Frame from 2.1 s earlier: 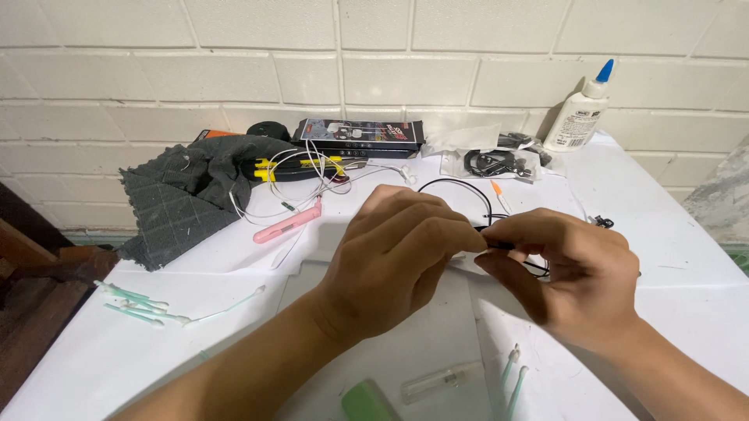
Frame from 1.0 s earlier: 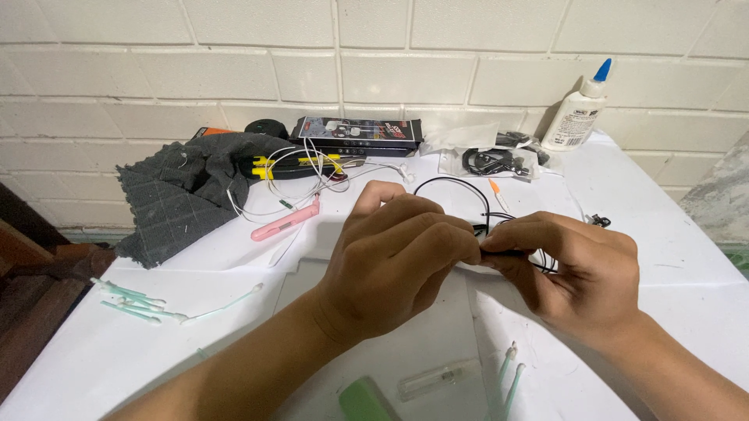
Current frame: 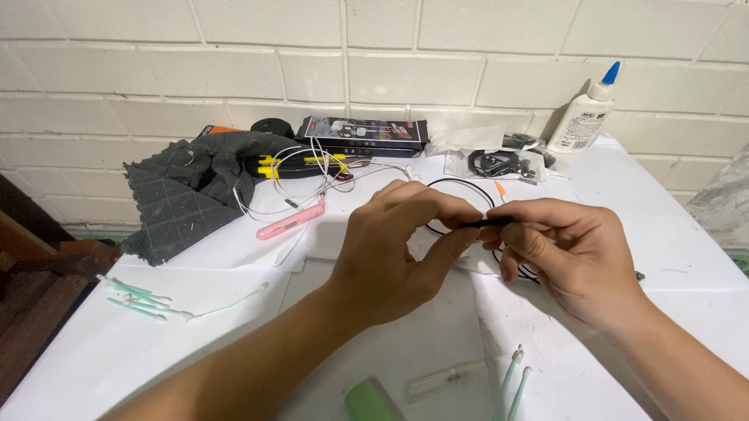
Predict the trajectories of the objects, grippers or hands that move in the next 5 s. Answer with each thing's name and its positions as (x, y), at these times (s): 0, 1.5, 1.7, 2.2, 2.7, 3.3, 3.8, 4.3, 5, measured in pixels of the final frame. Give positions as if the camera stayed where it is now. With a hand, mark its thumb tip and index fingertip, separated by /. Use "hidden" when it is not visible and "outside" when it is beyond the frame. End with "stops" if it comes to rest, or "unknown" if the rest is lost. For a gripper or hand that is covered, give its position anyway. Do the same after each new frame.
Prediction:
small black plastic casing: (487, 222) (483, 221) (485, 226) (483, 227) (478, 223) (498, 213) (526, 235) (520, 232) (511, 234)
left hand: (477, 232)/(474, 222) (463, 222)/(469, 222) (467, 224)/(477, 224) (464, 225)/(472, 222) (465, 224)/(464, 222) (493, 233)/(488, 221) (505, 259)/(519, 241) (491, 241)/(491, 259) (490, 243)/(484, 238)
right hand: (509, 231)/(490, 215) (508, 231)/(472, 217) (504, 230)/(476, 225) (500, 232)/(476, 229) (505, 225)/(483, 215) (518, 233)/(503, 219) (527, 255)/(538, 233) (518, 253)/(527, 217) (505, 250)/(506, 231)

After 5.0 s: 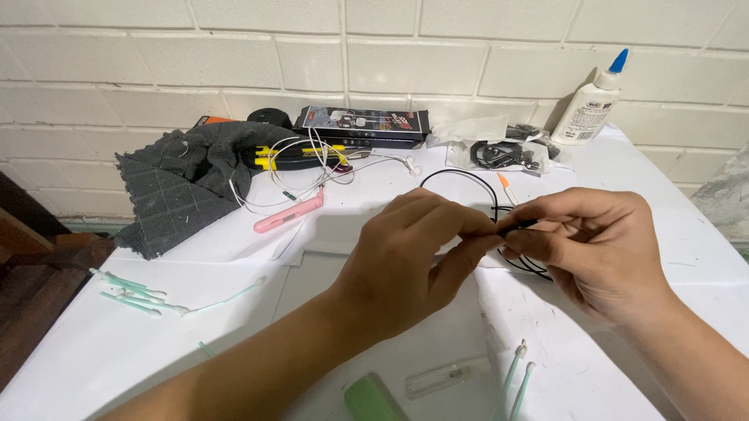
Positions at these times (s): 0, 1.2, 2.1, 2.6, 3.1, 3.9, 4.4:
small black plastic casing: (515, 227) (511, 244) (505, 224) (511, 221) (514, 227) (497, 246) (490, 258)
left hand: (493, 235)/(488, 231) (489, 250)/(502, 234) (484, 219)/(492, 225) (490, 230)/(502, 217) (495, 235)/(507, 223) (465, 249)/(472, 248) (480, 259)/(474, 256)
right hand: (508, 243)/(510, 223) (517, 248)/(519, 231) (531, 219)/(510, 222) (534, 210)/(513, 213) (535, 205)/(519, 223) (497, 256)/(494, 242) (504, 272)/(498, 253)

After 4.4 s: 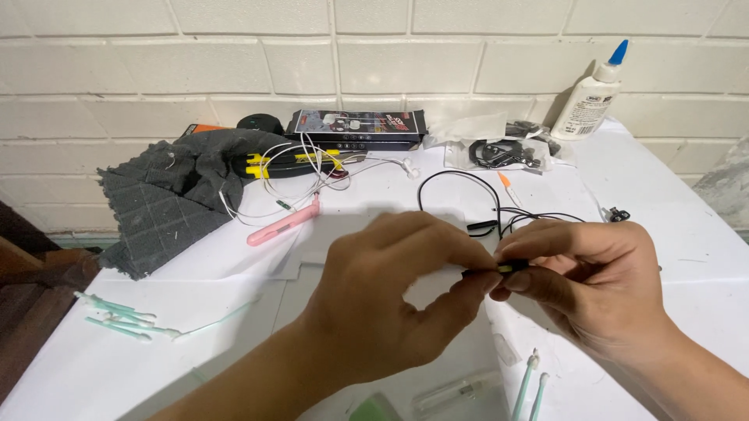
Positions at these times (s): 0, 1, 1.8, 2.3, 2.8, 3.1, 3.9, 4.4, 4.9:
small black plastic casing: (499, 269) (524, 310) (517, 293) (517, 277) (517, 263) (523, 262) (518, 272) (511, 270) (487, 262)
tiny green circuit board: (504, 269) hidden hidden (492, 267) (477, 245) (493, 245) (510, 272) (505, 270) hidden
left hand: (490, 273)/(484, 271) (497, 322)/(497, 297) (502, 304)/(504, 286) (487, 270)/(481, 255) (465, 248)/(466, 235) (479, 253)/(469, 229) (494, 273)/(487, 255) (485, 272)/(484, 255) (492, 270)/(468, 232)
right hand: (513, 281)/(506, 260) (533, 316)/(528, 301) (529, 305)/(530, 285) (522, 281)/(539, 278) (537, 276)/(545, 252) (549, 281)/(553, 251) (531, 288)/(544, 269) (522, 282)/(526, 262) (507, 269)/(520, 263)

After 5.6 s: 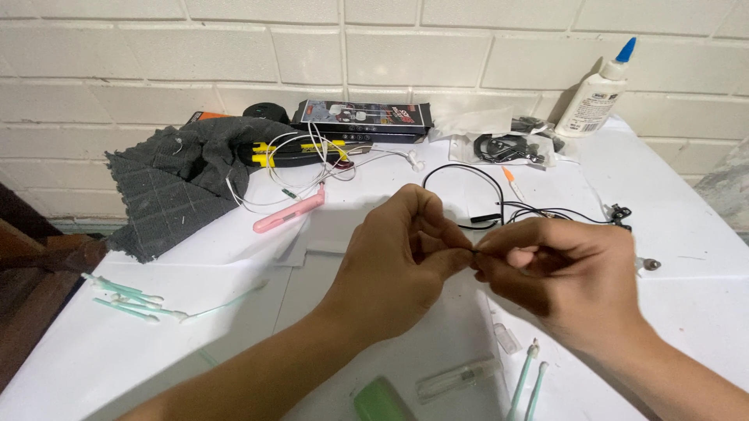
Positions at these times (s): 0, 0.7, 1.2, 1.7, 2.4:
small black plastic casing: (475, 251) (505, 238) (501, 251) (502, 243) (487, 234)
left hand: (470, 258)/(445, 236) (486, 246)/(457, 217) (483, 241)/(492, 241) (487, 240)/(488, 232) (468, 228)/(474, 229)
right hand: (476, 269)/(486, 253) (512, 248)/(567, 225) (507, 263)/(525, 234) (515, 251)/(552, 220) (500, 239)/(519, 199)

